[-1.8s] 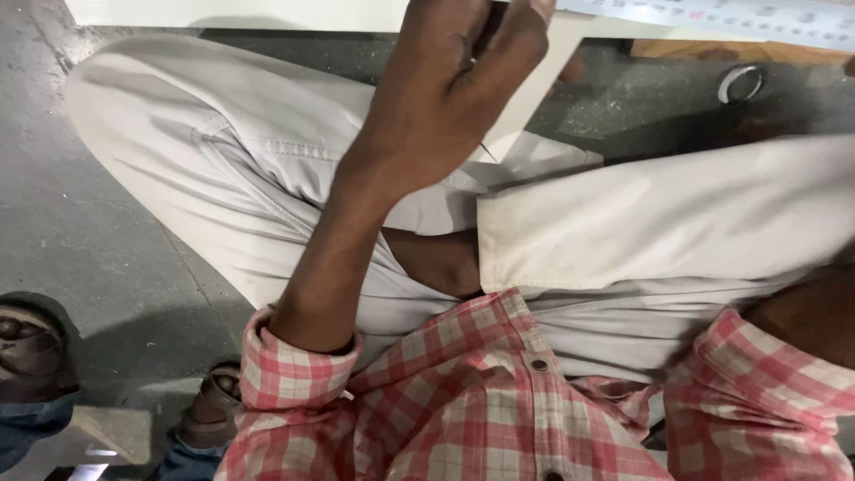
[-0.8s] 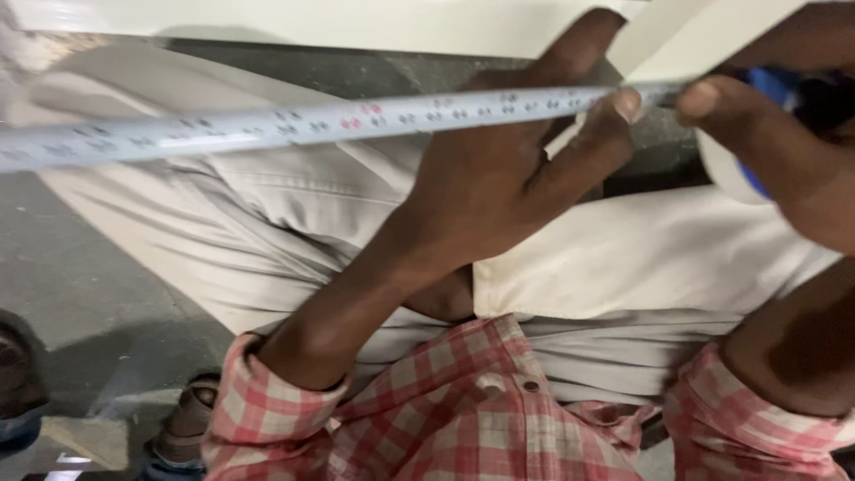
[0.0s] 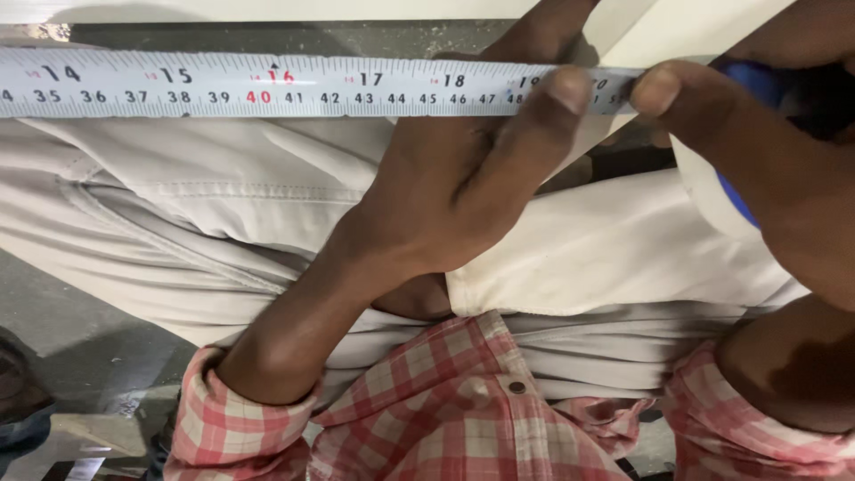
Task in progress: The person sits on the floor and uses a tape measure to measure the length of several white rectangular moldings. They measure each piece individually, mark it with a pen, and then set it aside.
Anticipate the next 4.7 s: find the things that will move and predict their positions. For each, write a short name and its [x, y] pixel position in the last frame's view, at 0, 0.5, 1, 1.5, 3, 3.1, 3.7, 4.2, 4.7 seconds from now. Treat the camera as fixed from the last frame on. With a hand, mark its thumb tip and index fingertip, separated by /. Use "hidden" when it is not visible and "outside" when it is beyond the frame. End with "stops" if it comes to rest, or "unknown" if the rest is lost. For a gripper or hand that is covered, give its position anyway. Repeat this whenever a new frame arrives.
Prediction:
blue and white tape measure: [728, 167] [707, 170] [692, 181] [703, 188] [743, 181] [742, 182] [744, 185] [754, 188] [746, 191]
white mitered molding frame: [655, 33] [663, 29] [656, 35] [662, 34] [646, 42] [646, 42] [648, 46] [656, 49] [653, 54]
left hand: [558, 91]/outside [551, 109]/[583, 8] [570, 76]/[567, 92] [563, 78]/[577, 91] [547, 57]/[537, 103] [551, 60]/[536, 109] [564, 65]/[524, 117] [580, 65]/[513, 128] [573, 69]/[522, 133]
right hand: [636, 90]/[647, 86] [639, 82]/[647, 102] [622, 103]/[640, 75] [630, 113]/[639, 91] unknown

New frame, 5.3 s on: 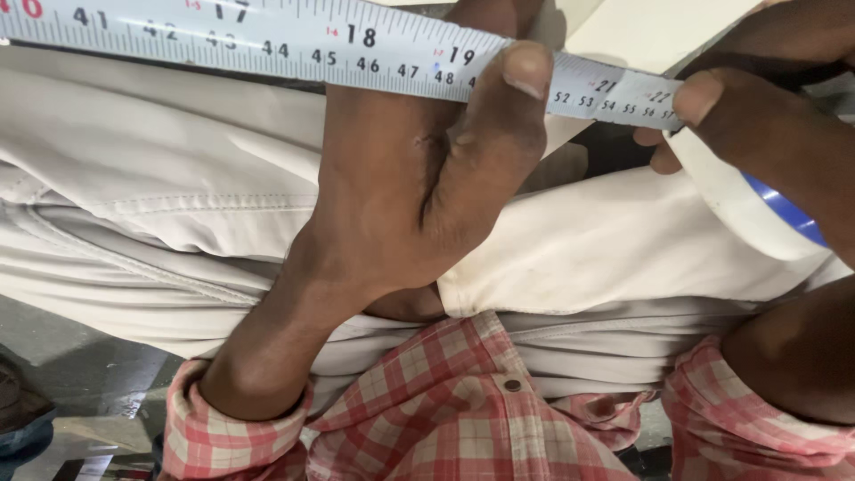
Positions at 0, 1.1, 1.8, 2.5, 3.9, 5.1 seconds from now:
blue and white tape measure: [748, 200] [764, 205] [676, 223] [658, 177] [638, 262] [645, 203]
white mitered molding frame: [628, 33] [618, 33] outside [532, 13] outside outside
left hand: [524, 68]/[513, 116] [514, 41]/[518, 95] [494, 81]/[505, 50] [467, 40]/[488, 90] [398, 135]/outside [460, 100]/[460, 38]

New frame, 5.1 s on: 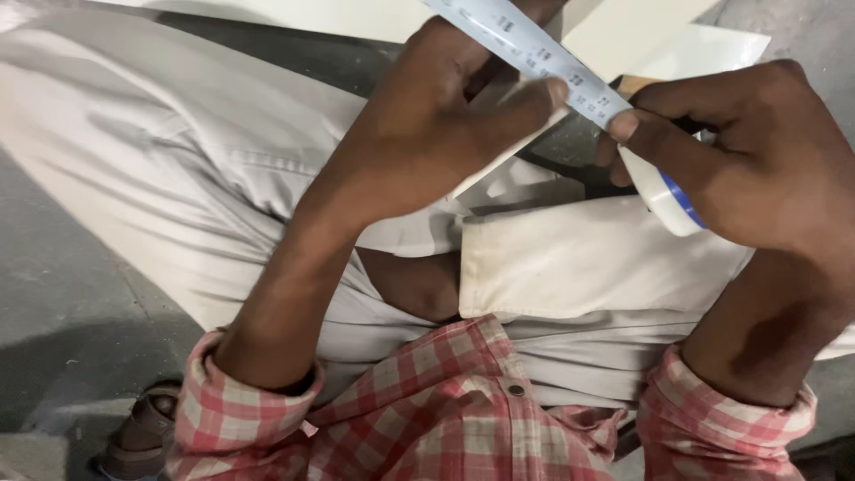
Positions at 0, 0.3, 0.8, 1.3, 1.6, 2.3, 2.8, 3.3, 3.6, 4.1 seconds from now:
white mitered molding frame: [615, 37] [638, 51] [645, 39] [647, 40] [641, 42] [649, 40] [647, 42] [648, 49] stops
left hand: [552, 96]/[553, 58] [567, 108]/[573, 85] [571, 85]/[602, 28] [576, 92]/outside [577, 90]/outside [582, 102]/outside [581, 100]/outside [574, 117]/[586, 13] [596, 103]/outside [571, 102]/[588, 10]
right hand: [615, 123]/[618, 161] [607, 115]/[604, 139] [601, 125]/[598, 151] [616, 135]/[607, 168] [617, 142]/[610, 174] [615, 135]/[608, 172] [616, 144]/[610, 179] [613, 137]/[605, 174] [609, 136]/[602, 165] [610, 141]/[602, 173]

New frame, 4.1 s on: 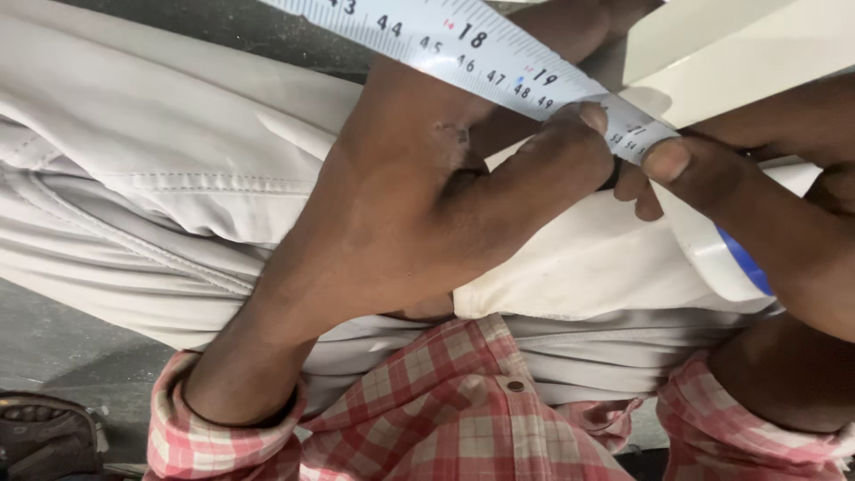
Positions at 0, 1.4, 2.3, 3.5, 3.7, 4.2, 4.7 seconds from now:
blue and white tape measure: [716, 250] [720, 250] [728, 237] [724, 242] [729, 245] [740, 239] [666, 215]
white mitered molding frame: [705, 64] [713, 70] [676, 75] [673, 86] [679, 87] [678, 88] [612, 37]
left hand: [586, 141]/[613, 1] [597, 154]/[627, 23] [578, 113]/[570, 112] [573, 112]/[572, 93] [575, 113]/[568, 80] [587, 109]/[574, 119] [527, 82]/[528, 71]
right hand: [642, 156]/[631, 184] [657, 165]/[646, 189] [673, 140]/[632, 175] [659, 149]/[629, 188] [654, 151]/[627, 191] [659, 140]/[622, 174] [608, 161]/[598, 186]

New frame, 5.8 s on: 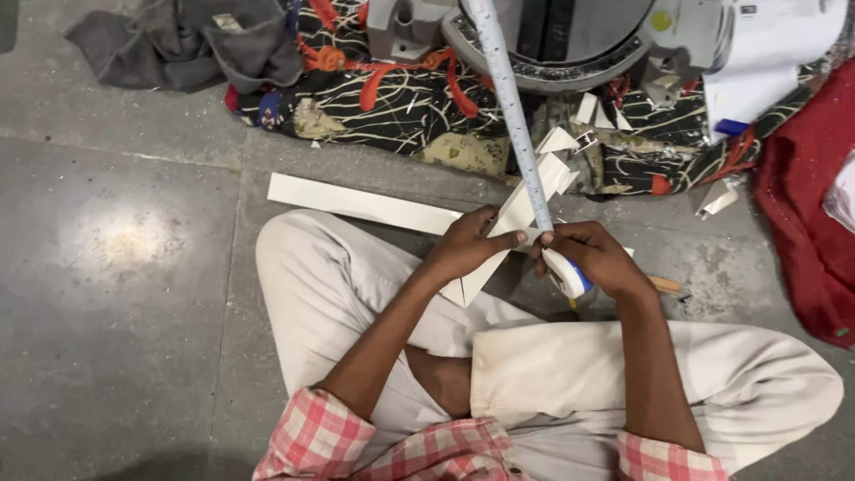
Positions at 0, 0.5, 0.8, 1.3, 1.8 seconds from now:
white mitered molding frame: [512, 227] [502, 206] [494, 200] [504, 202] [513, 191]
left hand: [522, 236]/[513, 224] [489, 222]/[496, 205] [485, 217]/[495, 199] [491, 212]/[512, 193] [488, 216]/[502, 179]

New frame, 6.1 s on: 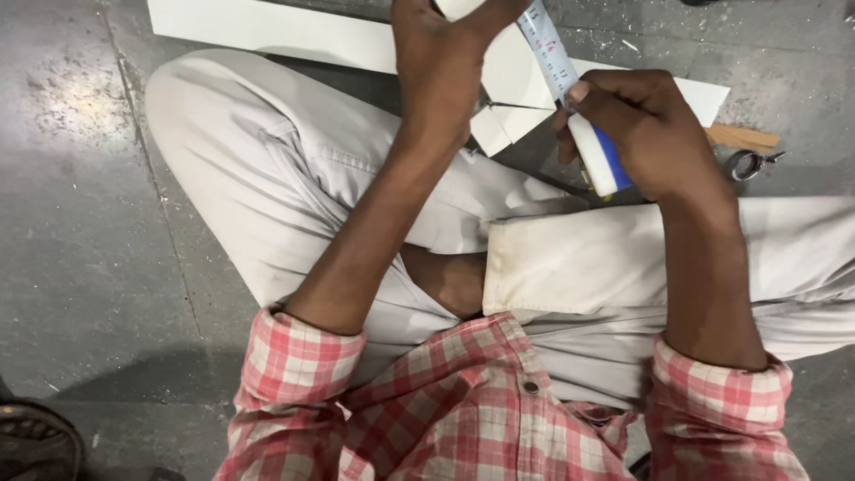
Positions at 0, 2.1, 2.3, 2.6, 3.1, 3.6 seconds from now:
blue and white tape measure: [600, 154] [602, 176] [601, 164] [597, 156] stops
white mitered molding frame: [508, 60] [498, 14] outside outside outside outside
right hand: [571, 89]/[557, 125] [562, 153]/[559, 185] [566, 166]/[567, 188] [567, 171]/[569, 199] stops

